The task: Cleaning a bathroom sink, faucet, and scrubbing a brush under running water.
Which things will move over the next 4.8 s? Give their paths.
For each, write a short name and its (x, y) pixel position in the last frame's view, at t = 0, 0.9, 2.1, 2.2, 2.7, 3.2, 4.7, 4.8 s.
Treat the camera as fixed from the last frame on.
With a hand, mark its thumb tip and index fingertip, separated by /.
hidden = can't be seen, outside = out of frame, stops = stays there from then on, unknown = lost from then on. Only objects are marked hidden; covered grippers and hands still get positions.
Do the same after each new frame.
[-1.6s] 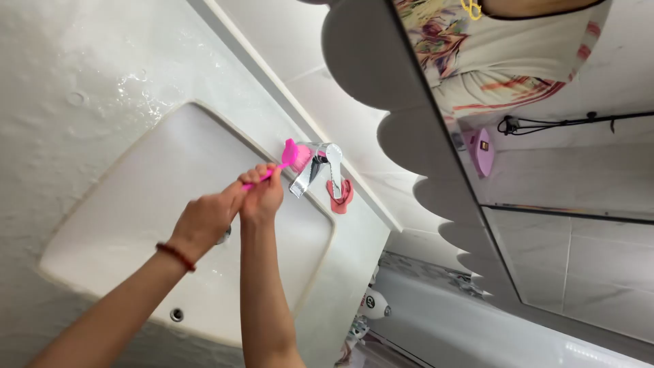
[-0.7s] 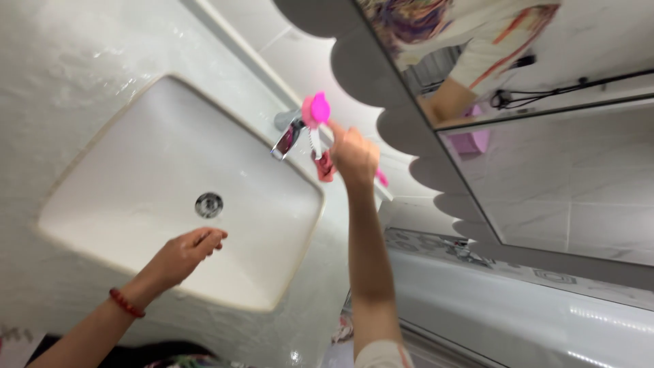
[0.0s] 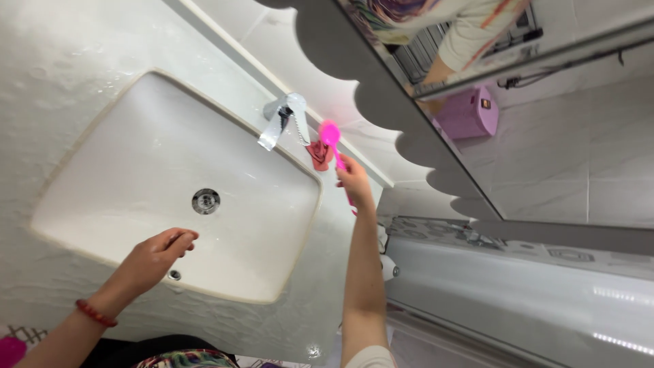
pink scrub brush: (339, 164) (393, 186) (356, 193) (331, 194) (235, 148) (248, 54) (171, 169) (163, 190)
left hand: (187, 236)/(194, 238) (219, 246)/(215, 246) (243, 247)/(238, 244) (225, 245)/(224, 241) (153, 230)/(158, 225) (102, 199)/(109, 194) (32, 245)/(46, 233) (29, 254)/(42, 240)
right hand: (338, 169)/(337, 155) (373, 185)/(372, 164) (337, 202)/(335, 188) (320, 208)/(317, 194) (248, 167)/(249, 156) (283, 95)/(282, 86) (201, 187)/(206, 181) (184, 204)/(188, 205)

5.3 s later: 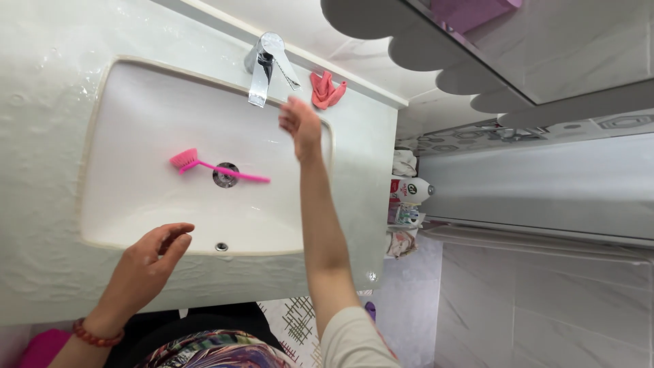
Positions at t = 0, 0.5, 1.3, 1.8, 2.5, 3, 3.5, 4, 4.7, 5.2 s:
pink scrub brush: (217, 169) (217, 169) (217, 169) (217, 169) (217, 169) (217, 169) (217, 169) (211, 159) (205, 123) (188, 118)
chrome faucet lever: (283, 62) (273, 51) stops
left hand: (186, 239)/(187, 228) (213, 235)/(213, 227) (212, 194)/(216, 191) (255, 120)/(252, 125) (220, 151)/(213, 139) (232, 148)/(234, 145) (235, 123)/(241, 127) (181, 161)/(173, 154) (177, 181)/(175, 177) (178, 212)/(173, 206)
right hand: (295, 106)/(288, 99) (295, 57)/(277, 62) (227, 73)/(234, 94) (260, 124)/(247, 123) (226, 94)/(224, 102) (268, 115)/(268, 120) (271, 115)/(263, 115) (202, 123)/(210, 135) (219, 126)/(225, 139) (209, 119)/(197, 124)

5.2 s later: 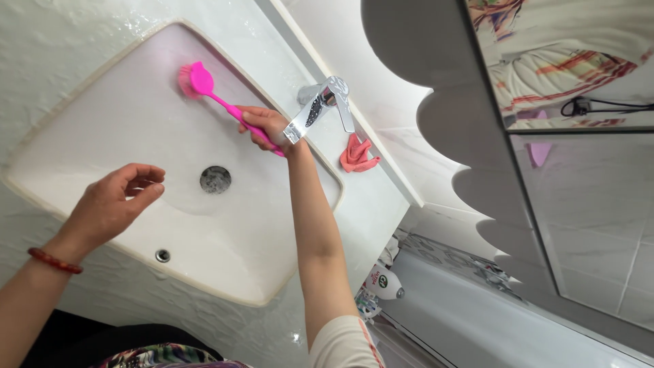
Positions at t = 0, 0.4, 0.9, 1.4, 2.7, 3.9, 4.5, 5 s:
pink scrub brush: (233, 110) (271, 181) (265, 199) (248, 194) (253, 150) (274, 163) (309, 195) (313, 156)
left hand: (160, 187)/(159, 176) (176, 197)/(180, 186) (158, 207)/(160, 195) (171, 213)/(177, 202) (176, 148)/(181, 143) (160, 147)/(169, 144) (294, 130)/(284, 141) (285, 132)/(297, 133)
right hand: (247, 114)/(233, 110) (274, 181)/(269, 178) (276, 185)/(262, 179) (279, 178)/(263, 168) (252, 185)/(261, 173) (275, 192)/(284, 187) (278, 220)/(287, 218) (273, 192)/(282, 186)

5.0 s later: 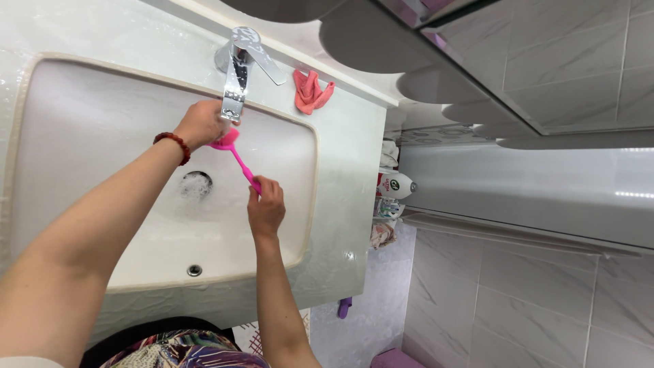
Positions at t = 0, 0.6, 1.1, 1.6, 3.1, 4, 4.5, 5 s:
pink scrub brush: (245, 170) (225, 190) (219, 166) (210, 177) (218, 188) (222, 178) (250, 179) (221, 171)
left hand: (225, 125)/(238, 118) (266, 97)/(245, 116) (202, 117)/(213, 115) (136, 199)/(135, 189) (227, 132)/(222, 134) (221, 126)/(218, 127) (234, 127)/(225, 130) (154, 158)/(154, 144)
right hand: (252, 187)/(256, 178) (235, 205)/(239, 196) (229, 188)/(230, 169) (223, 190)/(225, 172) (227, 196)/(206, 197) (228, 189)/(215, 188) (252, 191)/(254, 185) (223, 191)/(231, 174)

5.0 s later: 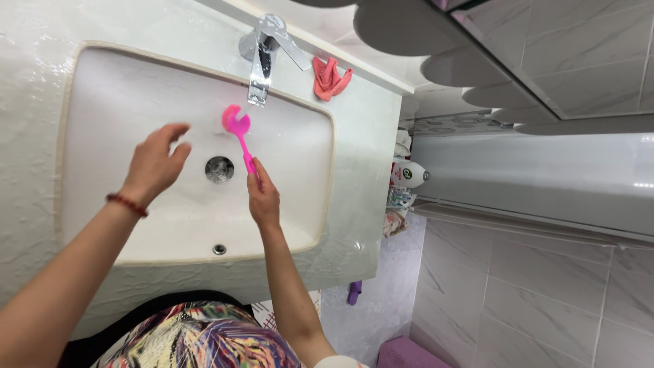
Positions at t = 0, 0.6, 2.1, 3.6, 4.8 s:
pink scrub brush: (247, 156) (248, 150) (294, 191) (360, 255) (350, 193)
left hand: (188, 141)/(188, 127) (158, 193)/(155, 181) (187, 213)/(183, 200) (337, 257)/(335, 240) (398, 227)/(400, 219)
right hand: (250, 175)/(257, 159) (245, 175)/(252, 156) (301, 221)/(301, 209) (380, 284)/(379, 278) (359, 206)/(360, 200)

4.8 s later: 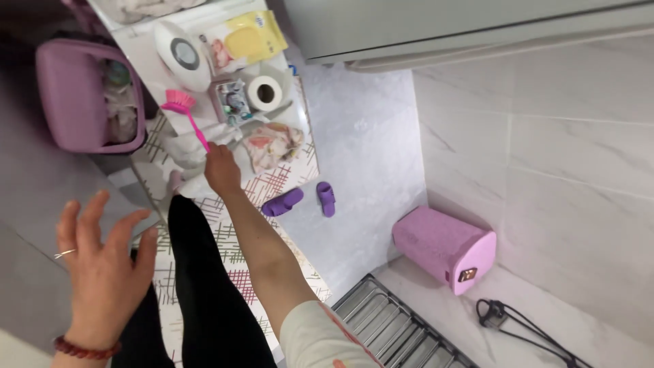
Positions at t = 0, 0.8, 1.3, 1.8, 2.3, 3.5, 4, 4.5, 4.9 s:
pink scrub brush: (199, 135) (226, 134) (240, 103) (240, 103) hidden hidden hidden hidden hidden
left hand: (150, 231)/(140, 215) (156, 241)/(149, 214) outside outside outside outside outside unknown
right hand: (208, 156)/(208, 144) (238, 176)/(243, 164) (20, 160)/(13, 141) outside outside outside outside outside outside

